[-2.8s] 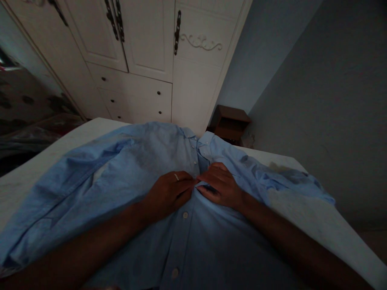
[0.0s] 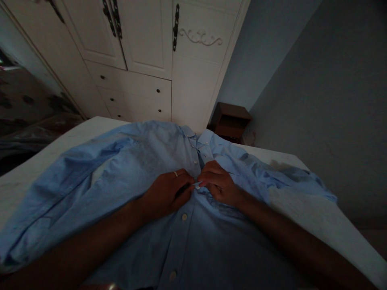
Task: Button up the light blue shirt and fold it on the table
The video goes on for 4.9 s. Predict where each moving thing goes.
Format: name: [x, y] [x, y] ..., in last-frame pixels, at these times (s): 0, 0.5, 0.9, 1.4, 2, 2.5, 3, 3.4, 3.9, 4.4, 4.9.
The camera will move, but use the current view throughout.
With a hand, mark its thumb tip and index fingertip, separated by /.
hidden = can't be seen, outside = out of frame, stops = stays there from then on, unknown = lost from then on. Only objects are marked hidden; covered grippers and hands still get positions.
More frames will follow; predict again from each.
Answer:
light blue button-up shirt: [185, 213] [186, 212] [186, 212] [185, 212] [185, 213] [185, 213] [184, 214] [185, 214] [186, 212] [185, 208] [183, 222]
left hand: [194, 189]/[195, 188] [194, 180]/[192, 186] [192, 178]/[191, 185] [192, 179]/[191, 186] [192, 179]/[192, 186] [192, 179]/[191, 186] [190, 184]/[188, 189] [190, 181]/[192, 175] [133, 174]/[133, 155] [127, 179]/[122, 156] [151, 287]/[162, 250]
right hand: [202, 182]/[198, 188] [199, 181]/[195, 179] [195, 185]/[200, 182] [195, 184]/[193, 186] [193, 185]/[195, 185] [194, 185]/[196, 186] [194, 186]/[195, 186] [198, 192]/[199, 178] [251, 215]/[248, 186] [261, 213]/[253, 198] outside/[210, 255]

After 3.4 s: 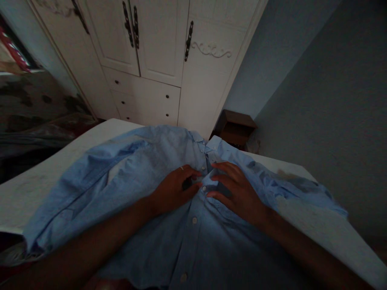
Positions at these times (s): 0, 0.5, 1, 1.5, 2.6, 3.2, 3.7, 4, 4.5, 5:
light blue button-up shirt: [196, 216] [194, 215] [194, 211] [196, 223] [199, 227] [200, 235] stops
left hand: [201, 184]/[203, 179] [146, 174]/[147, 156] [142, 178]/[137, 156] [166, 284]/[177, 247] outside/[162, 268] outside/[153, 283] [160, 234]/[163, 230] [150, 238]/[150, 233] [122, 242]/[133, 217] [34, 211]/outside
right hand: [209, 195]/[210, 181] [259, 222]/[257, 193] [269, 221]/[262, 205] outside/[221, 258] [266, 289]/[251, 262] outside/[253, 264] [259, 265]/[241, 238] [243, 252]/[228, 229] [238, 251]/[224, 229] [236, 249]/[222, 229]

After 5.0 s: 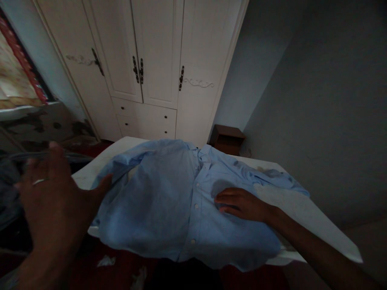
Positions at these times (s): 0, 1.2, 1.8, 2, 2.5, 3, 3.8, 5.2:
light blue button-up shirt: [197, 203] [197, 186] stops
left hand: [117, 174]/[103, 150] [195, 167]/[197, 169] [197, 164]/[199, 165] [198, 164]/[200, 165] [198, 164]/[200, 163] [198, 165]/[200, 164] [197, 168]/[200, 164] [197, 165]/[197, 164]
right hand: [221, 211]/[213, 204] [207, 168]/[203, 167] [201, 166]/[199, 168] [201, 166]/[199, 167] [202, 166]/[201, 167] stops

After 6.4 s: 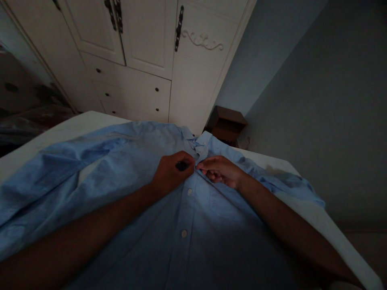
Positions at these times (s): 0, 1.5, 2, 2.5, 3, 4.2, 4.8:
left hand: [191, 166]/[194, 165] [192, 160]/[191, 165] [195, 160]/[193, 165] [191, 169]/[193, 164] [192, 167]/[193, 171] [192, 167]/[199, 170] [197, 175]/[200, 169]
right hand: [198, 167]/[198, 169] [198, 170]/[198, 169] [198, 166]/[198, 165] [208, 173]/[204, 175] [201, 173]/[198, 175] [200, 172]/[199, 171] [201, 171]/[202, 169]

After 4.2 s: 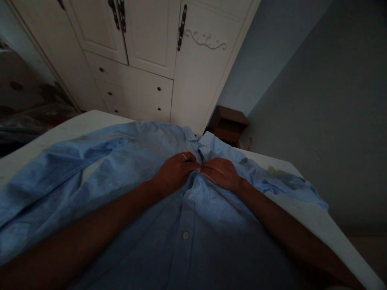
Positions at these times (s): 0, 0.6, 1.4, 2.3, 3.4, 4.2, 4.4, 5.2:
left hand: [194, 167]/[201, 171] [199, 176]/[202, 169] [193, 169]/[200, 170] [198, 168]/[197, 168] [194, 164]/[194, 170] [197, 162]/[195, 170] stops

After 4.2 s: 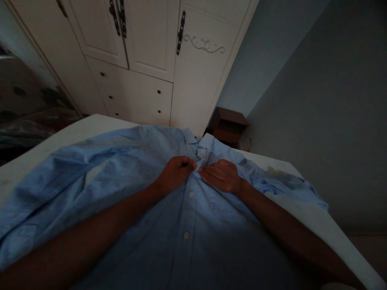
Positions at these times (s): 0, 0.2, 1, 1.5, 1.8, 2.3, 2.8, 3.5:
light blue button-up shirt: [191, 192] [191, 192] [191, 192] [191, 193] [191, 194] [191, 194] [190, 193] [188, 205]
left hand: [197, 164]/[196, 171] [197, 165]/[197, 170] [197, 163]/[196, 171] [195, 163]/[194, 171] [194, 166]/[194, 171] [193, 171]/[197, 164] [174, 156]/[173, 146] [86, 207]/[75, 203]
right hand: [203, 175]/[200, 175] [203, 175]/[201, 177] [199, 175]/[201, 170] [198, 172]/[199, 174] [199, 175]/[199, 175] [204, 165]/[201, 159] [216, 176]/[212, 160] [259, 205]/[262, 206]

